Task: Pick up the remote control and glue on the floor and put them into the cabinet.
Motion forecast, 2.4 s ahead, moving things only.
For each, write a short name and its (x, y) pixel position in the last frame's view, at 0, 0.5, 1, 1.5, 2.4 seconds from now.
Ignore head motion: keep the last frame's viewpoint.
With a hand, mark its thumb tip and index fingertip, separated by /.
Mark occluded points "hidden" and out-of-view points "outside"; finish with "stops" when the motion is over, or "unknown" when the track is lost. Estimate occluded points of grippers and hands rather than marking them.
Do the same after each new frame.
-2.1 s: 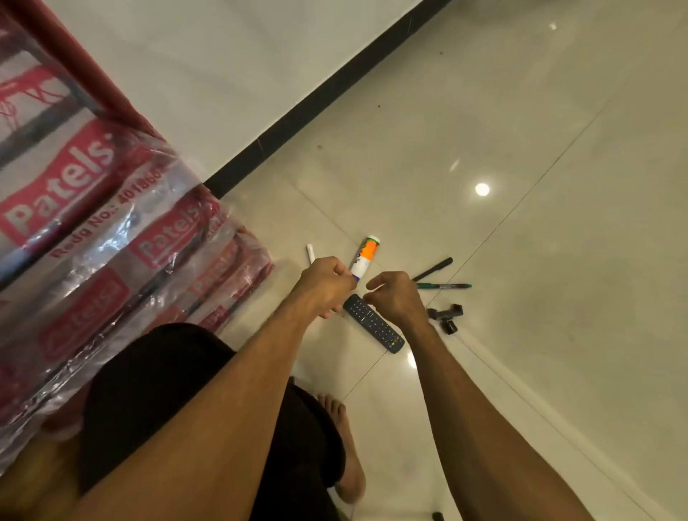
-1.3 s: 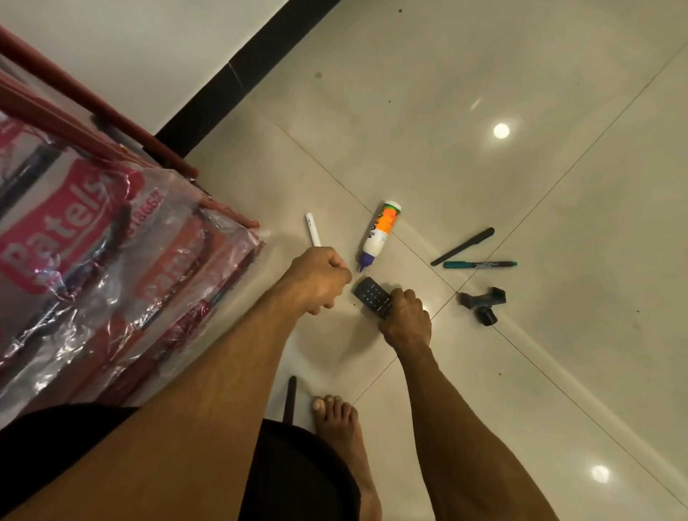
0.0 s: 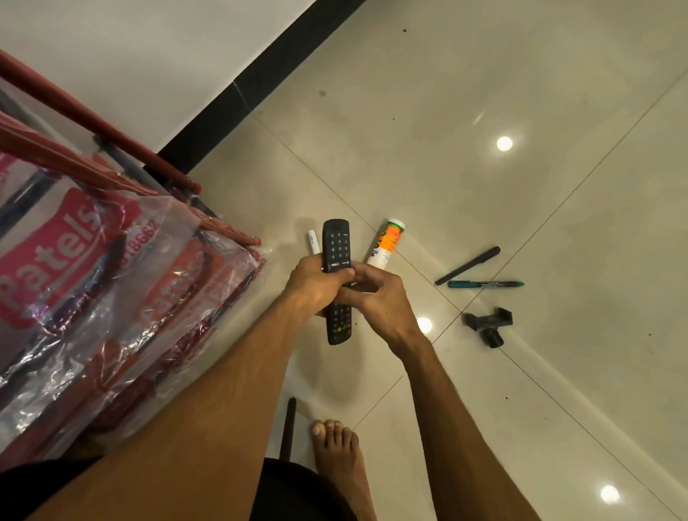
black remote control: (338, 281) (330, 273) (323, 265) (311, 262) hidden
white and orange glue bottle: (385, 246) (382, 248) (374, 258) (371, 266) hidden
left hand: (354, 269)/(346, 262) (347, 261)/(332, 249) (339, 262)/(329, 246) (345, 256)/(325, 220) unknown
right hand: (337, 290)/(336, 267) (373, 250)/(391, 251) (359, 259)/(372, 258) (356, 262)/(369, 255) unknown

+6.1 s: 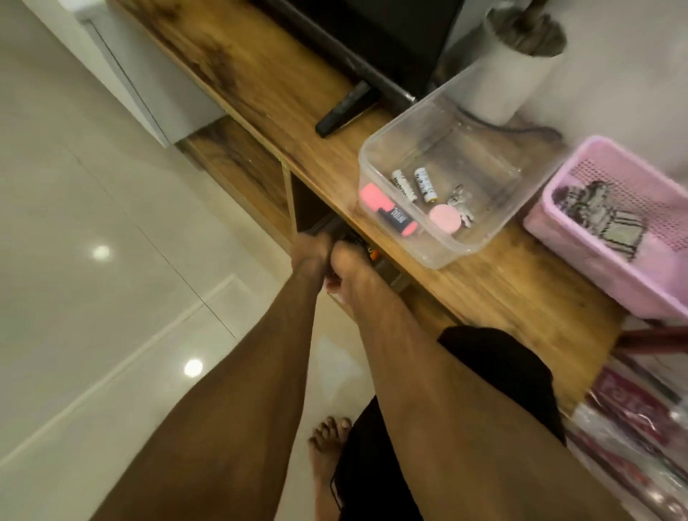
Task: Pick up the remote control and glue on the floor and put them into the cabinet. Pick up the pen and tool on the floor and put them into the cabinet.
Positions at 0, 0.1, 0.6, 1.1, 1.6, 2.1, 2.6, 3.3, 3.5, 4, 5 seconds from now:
left hand: (333, 236)/(330, 239) (325, 235)/(327, 239) outside unknown
right hand: (328, 246)/(315, 249) (325, 251)/(321, 255) outside unknown

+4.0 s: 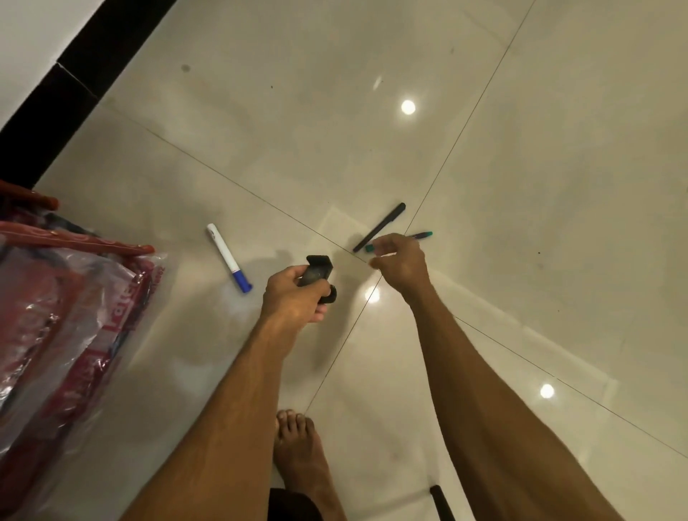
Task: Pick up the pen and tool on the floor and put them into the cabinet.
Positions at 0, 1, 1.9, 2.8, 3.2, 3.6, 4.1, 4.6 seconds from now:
black phone clamp tool: (316, 278) (298, 275) (299, 274) (255, 273) (224, 267) (190, 269) (172, 280) (179, 288)
green pen: (399, 241) (364, 275) (302, 283) (263, 279) (236, 272) (203, 269) (172, 266) (177, 277)
black pen: (380, 227) (380, 227) (380, 227) (306, 243) (256, 271) (227, 280) (211, 270) (214, 274)
left hand: (324, 286)/(312, 267) (303, 273)/(305, 271) (303, 278)/(308, 273) (263, 273)/(265, 269) (235, 260)/(239, 256) (216, 268)/(219, 263) (219, 288)/(199, 273) (221, 294)/(192, 280)
right hand: (375, 266)/(374, 244) (358, 252)/(364, 254) (348, 232)/(350, 244) (307, 267)/(308, 265) (262, 294)/(263, 294) (233, 297)/(230, 305) (231, 287)/(223, 296) (230, 270)/(245, 267)

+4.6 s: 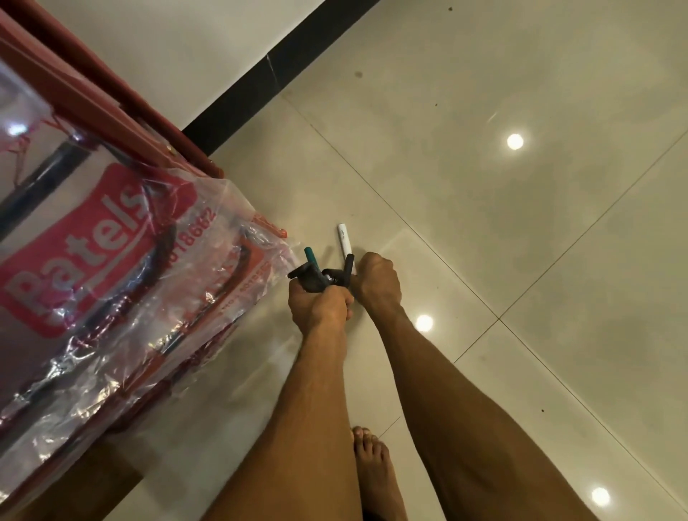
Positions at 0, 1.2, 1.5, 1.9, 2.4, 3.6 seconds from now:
black phone clamp tool: (315, 279) (409, 227) hidden hidden hidden outside
green pen: (316, 269) (442, 143) hidden hidden hidden outside
black pen: (347, 275) (570, 259) hidden hidden hidden outside
white marker with blue cap: (347, 249) (582, 287) hidden hidden hidden outside
left hand: (349, 296)/(324, 274) (538, 306)/(471, 208) unknown
right hand: (347, 271)/(361, 272) (511, 351)/(496, 304) unknown

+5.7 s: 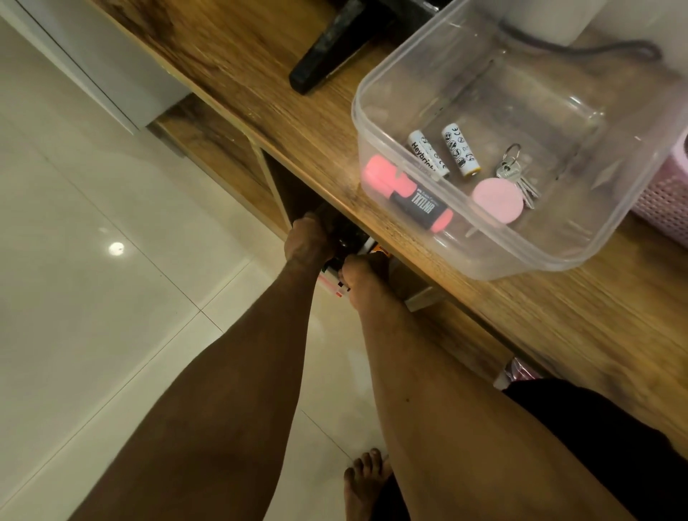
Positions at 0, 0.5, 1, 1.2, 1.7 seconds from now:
left hand: (328, 233)/(317, 228) (311, 256)/(308, 251) (341, 274)/(351, 277) (479, 304)/(476, 289) unknown

